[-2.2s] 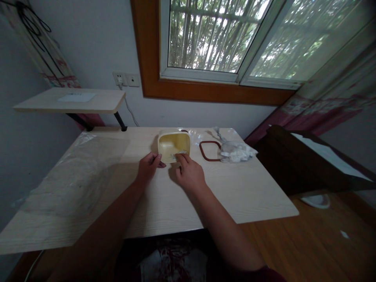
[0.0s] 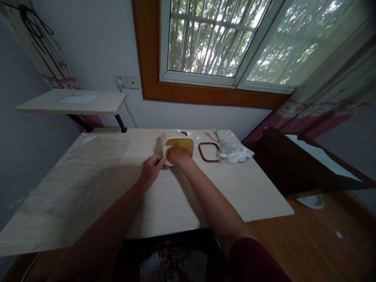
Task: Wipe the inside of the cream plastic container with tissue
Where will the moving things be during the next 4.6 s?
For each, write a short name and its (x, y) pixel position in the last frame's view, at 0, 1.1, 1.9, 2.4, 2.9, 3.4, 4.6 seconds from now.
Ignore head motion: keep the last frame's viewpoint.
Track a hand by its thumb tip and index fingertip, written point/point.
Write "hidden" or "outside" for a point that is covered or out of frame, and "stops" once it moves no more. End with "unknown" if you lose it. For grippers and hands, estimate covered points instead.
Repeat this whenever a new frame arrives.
small white tissue wad: (172, 147) (167, 162) (171, 160) (183, 156) (171, 160) (183, 157) (170, 161)
right hand: (169, 155)/(171, 155) (177, 167)/(170, 163) (175, 172)/(170, 159) (185, 171)/(180, 159) (176, 175)/(172, 160) (180, 175)/(176, 160) (173, 178)/(170, 162)

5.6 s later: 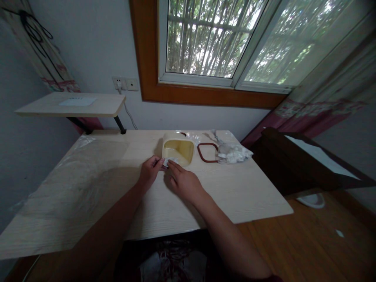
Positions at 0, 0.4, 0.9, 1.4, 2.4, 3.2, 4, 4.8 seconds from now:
cream plastic container: (178, 150) (178, 150) (173, 148) (166, 148) (167, 149) (170, 149) stops
small white tissue wad: (167, 163) (180, 160) (177, 156) (173, 156) (175, 155) (175, 151) (164, 163) (175, 157)
left hand: (165, 159)/(163, 164) (165, 159)/(162, 164) (161, 157)/(159, 161) (153, 154)/(149, 156) (152, 153)/(148, 153) (159, 156)/(155, 161) stops
right hand: (171, 177)/(167, 163) (183, 174)/(179, 162) (181, 164)/(176, 158) (180, 164)/(172, 159) (171, 168)/(168, 165) (176, 167)/(174, 159) (168, 172)/(166, 163) (173, 169)/(172, 158)

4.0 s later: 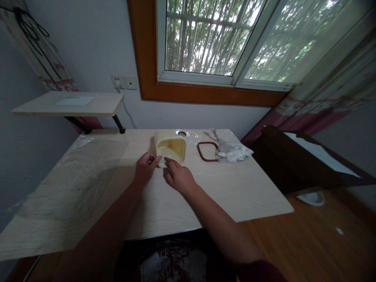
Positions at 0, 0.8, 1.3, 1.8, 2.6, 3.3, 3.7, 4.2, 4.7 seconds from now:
small white tissue wad: (163, 162) (175, 156) (172, 158) (162, 160) (175, 155) (175, 156) (168, 157) (166, 158) (174, 154)
right hand: (167, 172)/(166, 163) (172, 168)/(172, 157) (171, 170)/(169, 158) (166, 172)/(163, 160) (171, 169)/(170, 157) (174, 169)/(172, 157) (167, 173)/(164, 159) (167, 173)/(163, 160) (174, 168)/(172, 157)

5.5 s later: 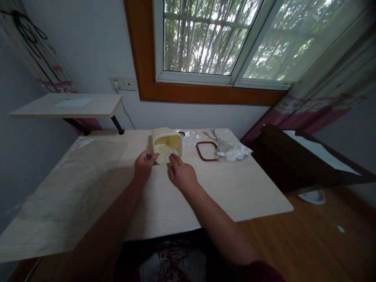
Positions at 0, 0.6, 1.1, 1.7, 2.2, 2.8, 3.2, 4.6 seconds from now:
small white tissue wad: (173, 154) (170, 154) (162, 159) (161, 160) (173, 153) (164, 159) (172, 154) (167, 156)
right hand: (171, 169)/(171, 156) (170, 170)/(168, 156) (165, 173)/(161, 159) (165, 174)/(160, 159) (170, 169)/(169, 156) (166, 172)/(163, 159) (170, 168)/(169, 156) (167, 171)/(163, 159)

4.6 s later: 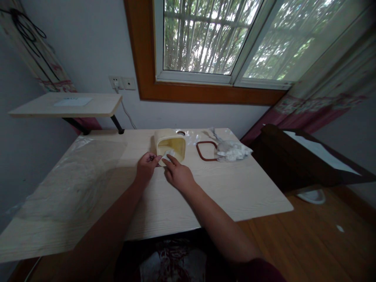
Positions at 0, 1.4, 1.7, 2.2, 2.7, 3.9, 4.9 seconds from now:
small white tissue wad: (167, 156) (160, 161) (160, 157) hidden hidden (160, 154) hidden
right hand: (167, 170)/(164, 159) (164, 162)/(166, 162) (161, 159)/(163, 158) (161, 155)/(162, 154) (164, 154)/(166, 154) (160, 156)/(161, 154) (163, 157)/(167, 155)

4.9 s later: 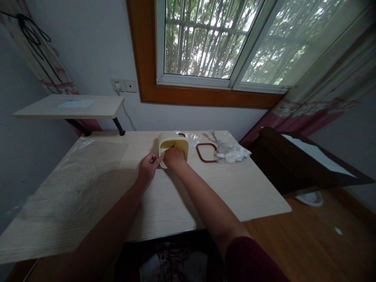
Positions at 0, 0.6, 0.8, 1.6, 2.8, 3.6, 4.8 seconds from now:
small white tissue wad: hidden (163, 154) (164, 155) (171, 160) (170, 160) (164, 161) (169, 159)
right hand: (165, 158)/(168, 157) (163, 157)/(162, 153) (163, 160)/(161, 155) (179, 172)/(170, 163) (174, 173)/(169, 160) (167, 176)/(163, 161) (167, 174)/(165, 160)

